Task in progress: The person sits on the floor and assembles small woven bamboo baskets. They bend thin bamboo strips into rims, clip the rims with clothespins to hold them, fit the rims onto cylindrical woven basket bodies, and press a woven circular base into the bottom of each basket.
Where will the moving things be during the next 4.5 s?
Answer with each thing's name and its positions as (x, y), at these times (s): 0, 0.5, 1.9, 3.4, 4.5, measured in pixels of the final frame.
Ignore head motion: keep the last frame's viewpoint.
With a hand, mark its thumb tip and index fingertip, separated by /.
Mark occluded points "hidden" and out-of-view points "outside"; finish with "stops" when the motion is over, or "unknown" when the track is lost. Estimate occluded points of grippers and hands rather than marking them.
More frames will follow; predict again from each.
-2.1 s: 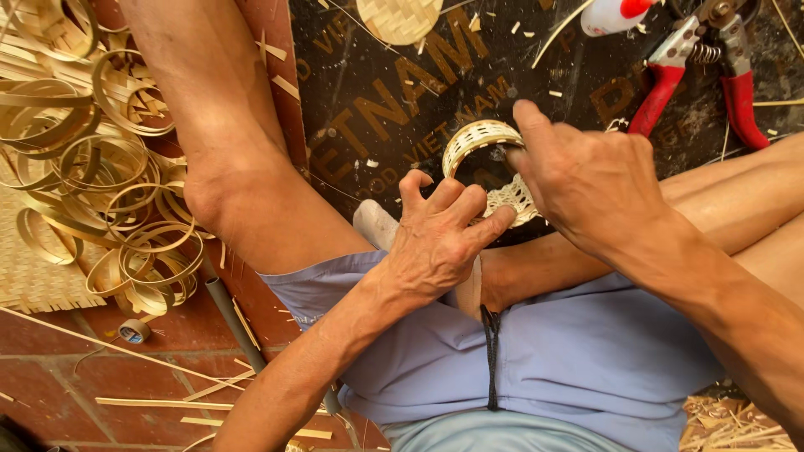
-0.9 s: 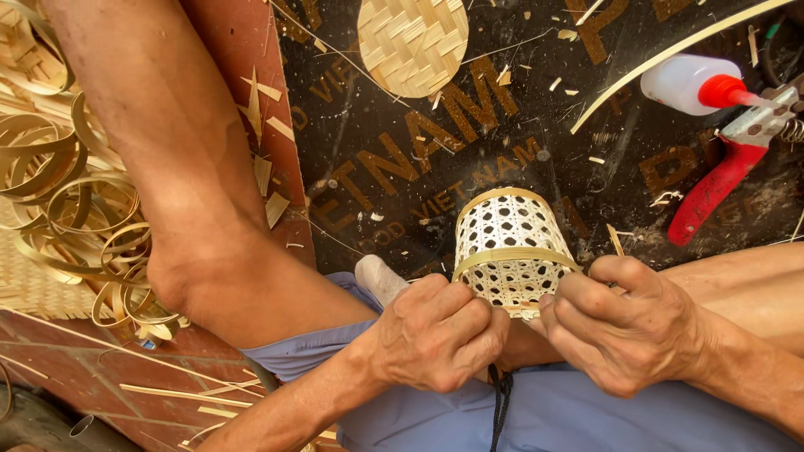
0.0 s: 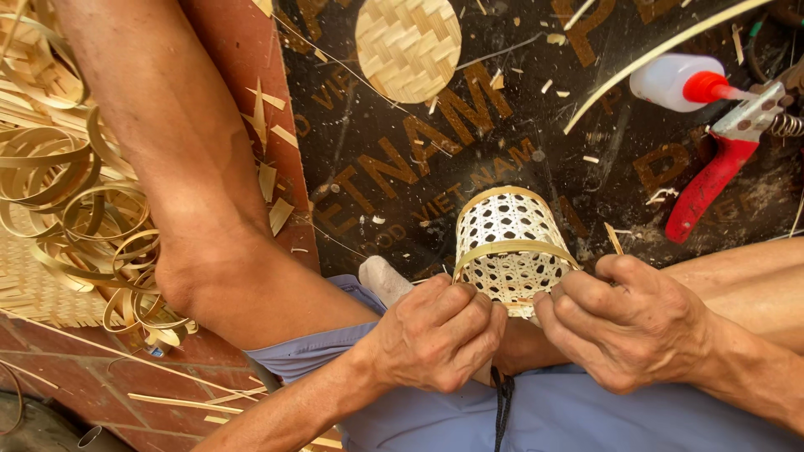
cylindrical woven bamboo basket: (510, 249) (511, 249) (509, 251) (520, 268) (492, 274)
left hand: (488, 335)/(499, 305) (490, 335)/(493, 311) (489, 338)/(497, 316) (462, 321)/(465, 306) (459, 242)/(450, 214)
right hand: (559, 323)/(539, 290) (559, 317)/(547, 289) (543, 326)/(517, 292) (560, 335)/(537, 313) (495, 228)/(527, 232)

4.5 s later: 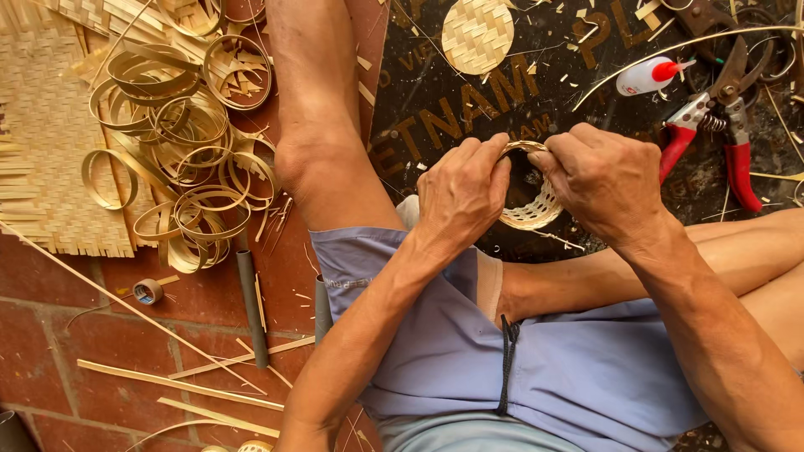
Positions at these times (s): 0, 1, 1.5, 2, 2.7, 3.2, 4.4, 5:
cylindrical woven bamboo basket: (525, 188) (521, 201) (521, 197) (521, 203) (501, 175) (503, 182) (512, 179) (512, 177)
round woven bamboo base: (477, 34) (477, 34) (477, 34) (477, 34) (477, 34) (572, 90) (511, 181) (510, 182)
left hand: (506, 160)/(504, 135) (494, 188)/(489, 161) (487, 191)/(488, 168) (500, 184)/(505, 159) (475, 159)/(468, 144) (466, 176)/(467, 160) (498, 205)/(470, 156) (505, 193)/(476, 143)
right hand: (531, 154)/(554, 156) (558, 180)/(563, 164) (558, 183)/(564, 163) (528, 168)/(546, 172) (499, 61)/(506, 19) (616, 81)/(608, 71) (541, 178)/(557, 146) (524, 177)/(537, 152)

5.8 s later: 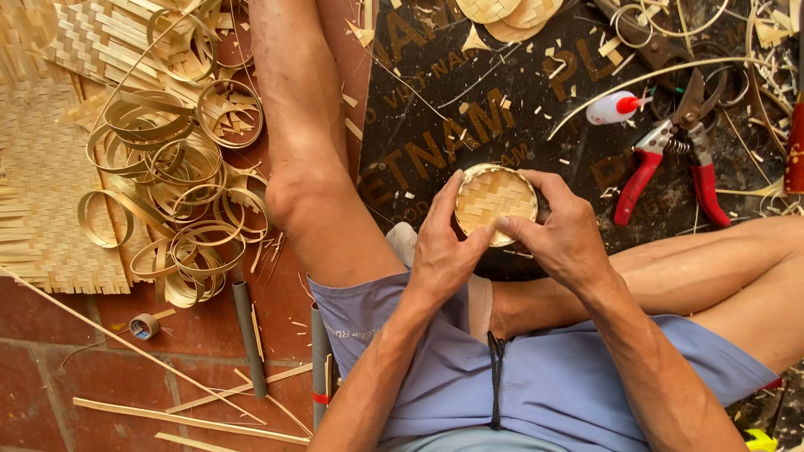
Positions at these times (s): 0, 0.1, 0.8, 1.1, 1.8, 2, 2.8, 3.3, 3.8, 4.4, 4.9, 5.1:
cylindrical woven bamboo basket: (495, 206) (494, 207) (492, 201) (493, 201) (499, 208) (504, 214) (529, 263) (536, 267) (536, 269) (558, 272) (550, 272) (535, 279)
round woven bamboo base: (495, 207) (494, 209) (492, 204) (493, 204) (500, 210) (504, 217) hidden hidden hidden hidden hidden (534, 312)
left hand: (487, 225)/(456, 171) (490, 229)/(458, 171) (459, 202)/(453, 173) (461, 196)/(454, 164) (479, 186)/(479, 161) (492, 187)/(494, 167) (506, 303)/(510, 290) (528, 309)/(530, 306) (513, 309)/(521, 293) (542, 316)/(544, 309) (538, 314)/(538, 298) (514, 302)/(506, 283)
right hand: (501, 217)/(519, 173) (501, 221)/(516, 173) (519, 186)/(522, 163) (515, 185)/(521, 160) (527, 187)/(515, 161) (520, 195)/(514, 165) (541, 314)/(556, 295) (566, 314)/(575, 301) (549, 319)/(572, 296) (569, 325)/(582, 310) (572, 321)/(589, 307) (553, 316)/(574, 299)

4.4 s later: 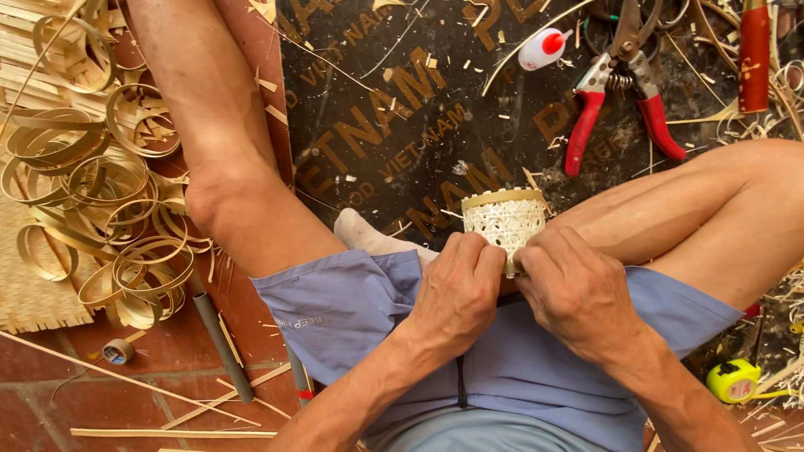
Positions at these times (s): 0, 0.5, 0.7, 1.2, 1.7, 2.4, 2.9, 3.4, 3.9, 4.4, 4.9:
cylindrical woven bamboo basket: (504, 227) (499, 229) (487, 238) (504, 235) (487, 241) (508, 246) (459, 186) (460, 185) (460, 192) (449, 188) (447, 189)
round woven bamboo base: hidden hidden (493, 272) (507, 276) (495, 272) (475, 225) (462, 192) (460, 189) (462, 200) (452, 196) (449, 196)
left hand: (494, 276)/(493, 269) (491, 274)/(487, 258) (466, 266)/(454, 248) (478, 271)/(474, 255) (471, 270)/(459, 248) (489, 292)/(491, 285) (435, 212)/(423, 172) (429, 211)/(422, 177) (432, 181)/(423, 186) (412, 185)/(408, 188) (367, 194)/(376, 197)
right hand: (522, 280)/(530, 263) (530, 275)/(543, 258) (511, 274)/(531, 253) (531, 274)/(549, 256) (513, 269)/(532, 253) (548, 297)/(559, 276) (499, 198)/(501, 175) (496, 181)/(497, 159) (476, 162)/(483, 160) (500, 147)/(503, 137) outside

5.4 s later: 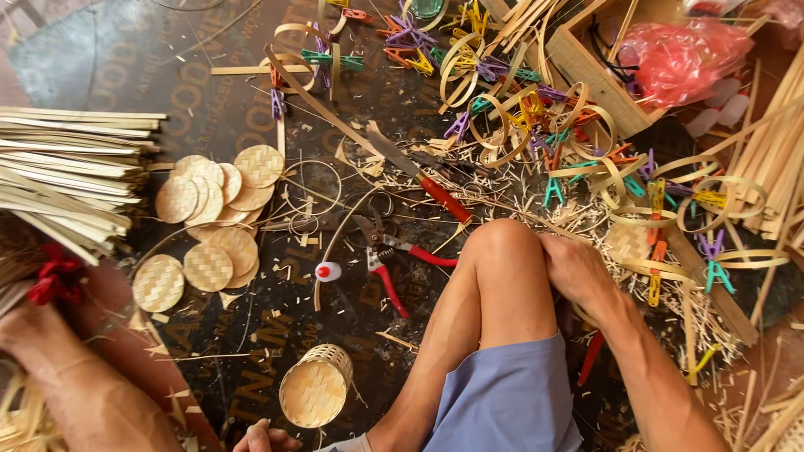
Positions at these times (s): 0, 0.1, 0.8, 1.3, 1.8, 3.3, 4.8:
red-handled pruning shears: (387, 251) (387, 251) (387, 251) (387, 251) (387, 251) (387, 251) outside
thin bamboo strip: hidden (539, 225) (499, 194) (535, 147) (335, 375) outside outside
left hand: (249, 410)/(266, 411) (240, 405)/(257, 412) (195, 424)/(200, 425) (204, 437)/(202, 429) (274, 401)/(289, 387) outside outside
right hand: (544, 242)/(535, 231) (563, 252)/(552, 238) (516, 197)/(520, 198) (585, 182)/(587, 167) (444, 346)/(437, 343) (356, 275)/(361, 225) outside/(252, 450)

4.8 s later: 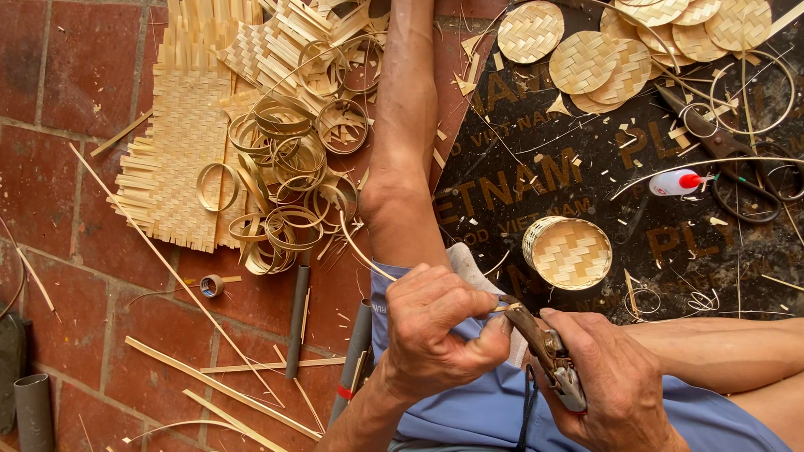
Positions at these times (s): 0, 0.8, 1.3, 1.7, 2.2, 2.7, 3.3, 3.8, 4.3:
round woven bamboo base: (572, 255) (572, 255) (572, 255) (572, 255) (572, 255) (568, 270) (566, 269) (564, 267) (560, 266)
red-handled pruning shears: (553, 358) outside (775, 246) stops
thin bamboo strip: (396, 279) (410, 261) (541, 280) (617, 363) (577, 238) (572, 240) (570, 244) (564, 245) (562, 242)
left hand: (498, 314)/(487, 309) (295, 330)/(326, 300) (386, 257)/(409, 254) (426, 297)/(440, 298) (531, 339)/(549, 320) (552, 305)/(554, 293) (541, 298)/(543, 296) (544, 300)/(545, 295) (539, 300)/(533, 296)
right hand: (536, 358)/(554, 307) (764, 236)/outside (743, 360)/(722, 315) outside (595, 343)/(590, 318) (580, 335)/(575, 309) (583, 329)/(573, 305) (583, 323)/(573, 302) (575, 319)/(567, 299)

